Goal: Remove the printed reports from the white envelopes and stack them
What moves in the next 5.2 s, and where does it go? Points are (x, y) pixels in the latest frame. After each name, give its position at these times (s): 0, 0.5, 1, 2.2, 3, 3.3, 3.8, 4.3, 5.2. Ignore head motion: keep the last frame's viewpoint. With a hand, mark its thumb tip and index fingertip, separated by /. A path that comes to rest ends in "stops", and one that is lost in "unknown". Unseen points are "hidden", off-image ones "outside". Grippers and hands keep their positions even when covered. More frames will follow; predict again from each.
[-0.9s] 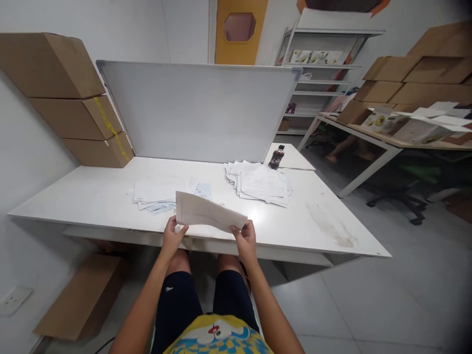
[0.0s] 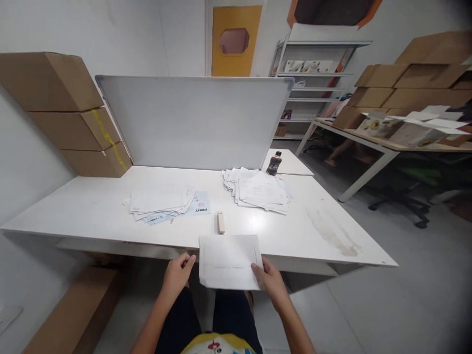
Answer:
white sheets with faint lines: (230, 262) (245, 248) (246, 247) (264, 188) stops
printed report sheets with tables: hidden hidden hidden (175, 205) (244, 265) (231, 264) (220, 248) (229, 234) (234, 262)
left hand: (194, 255)/(188, 268) (223, 235)/(223, 225) (219, 240)/(223, 230) (180, 217)/(184, 210) (181, 209)/(180, 199) (183, 221)/(186, 213) (233, 281)/(241, 264) (203, 229)/(191, 212) (206, 257)/(199, 248)
right hand: (252, 261)/(250, 256) (267, 251)/(265, 249) (267, 249)/(263, 245) (293, 216)/(296, 215) (265, 267)/(263, 265) (250, 265)/(247, 261) (241, 256)/(231, 250) (250, 239)/(247, 236) (259, 267)/(257, 253)

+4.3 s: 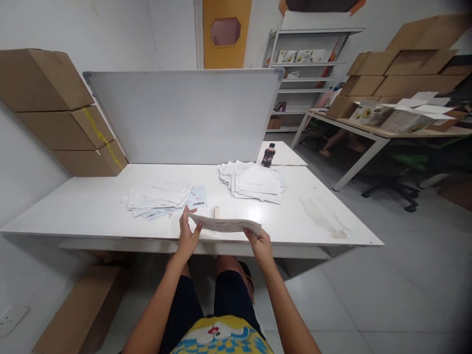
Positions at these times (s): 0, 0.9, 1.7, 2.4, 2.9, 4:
printed report sheets with tables: (224, 224) (232, 249) (244, 243) (246, 243) (241, 247) (257, 179)
left hand: (200, 221)/(188, 205) (204, 247)/(197, 239) (220, 240)/(220, 248) (222, 239)/(219, 249) (218, 241)/(217, 250) (176, 202)/(177, 199)
right hand: (244, 227)/(241, 225) (254, 253)/(252, 241) (240, 235)/(228, 223) (224, 230)/(218, 231) (229, 236)/(219, 227) (258, 192)/(253, 185)

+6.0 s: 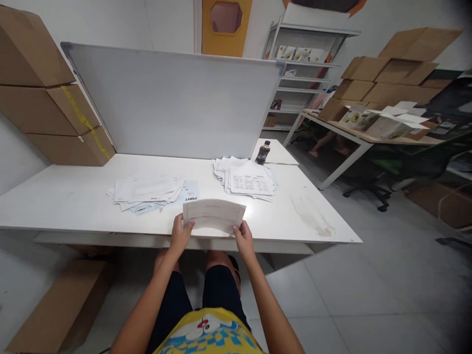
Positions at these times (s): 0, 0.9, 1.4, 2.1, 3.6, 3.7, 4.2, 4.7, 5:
white sheets with faint lines: (213, 214) (223, 242) (230, 242) (247, 193) (251, 182) stops
printed text sheets: hidden hidden hidden hidden (208, 232) (209, 237) (206, 260) (196, 247) (187, 253)
left hand: (193, 220)/(189, 216) (204, 219)/(208, 217) (211, 221)/(213, 218) (210, 227)/(215, 219) (214, 269)/(222, 259) (210, 269)/(217, 258) (165, 200)/(164, 195) (152, 242)/(153, 238) (168, 262)/(166, 263)
right hand: (234, 224)/(234, 223) (247, 251)/(244, 243) (254, 248)/(251, 240) (270, 200)/(267, 195) (221, 244)/(218, 240) (222, 247)/(221, 243) (224, 262)/(220, 258) (211, 259)/(209, 250) (209, 250)/(199, 248)

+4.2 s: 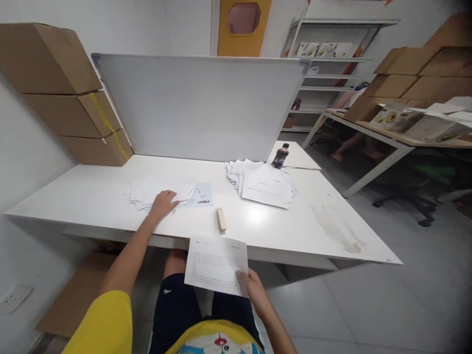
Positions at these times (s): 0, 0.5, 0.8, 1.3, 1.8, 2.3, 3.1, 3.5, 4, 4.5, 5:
printed text sheets: (217, 265) (208, 251) (198, 257) (215, 239) (222, 224) (231, 255) (258, 248) (256, 251) (223, 253) (239, 216) (273, 188)
left hand: (178, 201)/(177, 196) (165, 242)/(165, 239) (179, 264)/(177, 265) (189, 247)/(181, 234) (199, 226)/(197, 220) (209, 256)/(210, 255) (232, 244)/(227, 253) (230, 246)/(230, 251) (208, 246)/(206, 244) (196, 199)/(198, 200) (171, 194)/(172, 193)
right hand: (236, 270)/(232, 265) (223, 266)/(220, 256) (221, 257)/(210, 253) (235, 252)/(231, 243) (239, 231)/(237, 227) (253, 256)/(252, 248) (231, 236)/(222, 228) (229, 235)/(223, 230) (232, 284)/(224, 253) (269, 227)/(256, 212) (272, 206)/(267, 196)

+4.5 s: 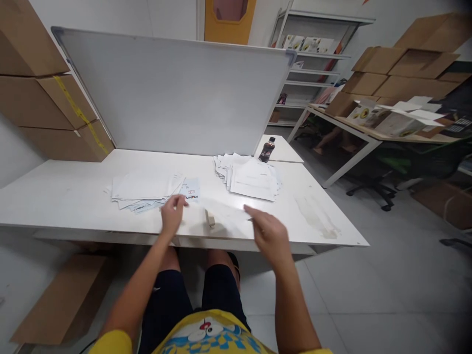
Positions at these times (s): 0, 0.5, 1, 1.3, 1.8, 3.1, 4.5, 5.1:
printed text sheets: (225, 212) (255, 181) (260, 186) stops
printed forms with black dots: hidden (165, 189) (165, 190) (165, 190) (186, 226) (199, 231) (179, 249) (217, 252)
left hand: (182, 196)/(184, 198) (156, 191)/(157, 191) (167, 196)/(158, 189) (156, 191)/(157, 190) (156, 236)/(157, 229) (178, 245)/(171, 234) (168, 258)/(164, 248) (193, 259)/(193, 265)
right hand: (255, 222)/(242, 208) (258, 200)/(253, 190) (235, 214)/(232, 211) (237, 212)/(232, 209) (215, 244)/(213, 230) (232, 235)/(232, 236) (209, 255)/(204, 253) (242, 252)/(239, 248)

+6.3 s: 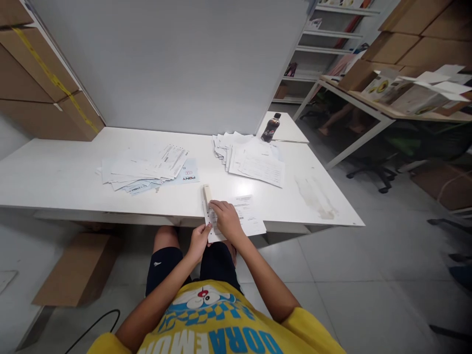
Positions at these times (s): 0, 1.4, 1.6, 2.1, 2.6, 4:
printed forms with black dots: (236, 218) (227, 227) (226, 231) (283, 149) (256, 163) (256, 163)
printed report sheet with barcode: (168, 161) (168, 161) (168, 161) (165, 163) (181, 167) (241, 230)
left hand: (213, 223)/(212, 233) (203, 225)/(203, 227) (202, 229)/(201, 228) (173, 173)/(163, 167) (167, 181)/(173, 172) (209, 229)/(209, 223)
right hand: (220, 217)/(207, 204) (214, 225)/(205, 218) (223, 245)/(215, 229) (267, 167)/(264, 157) (240, 179)/(237, 176) (262, 236)/(258, 221)

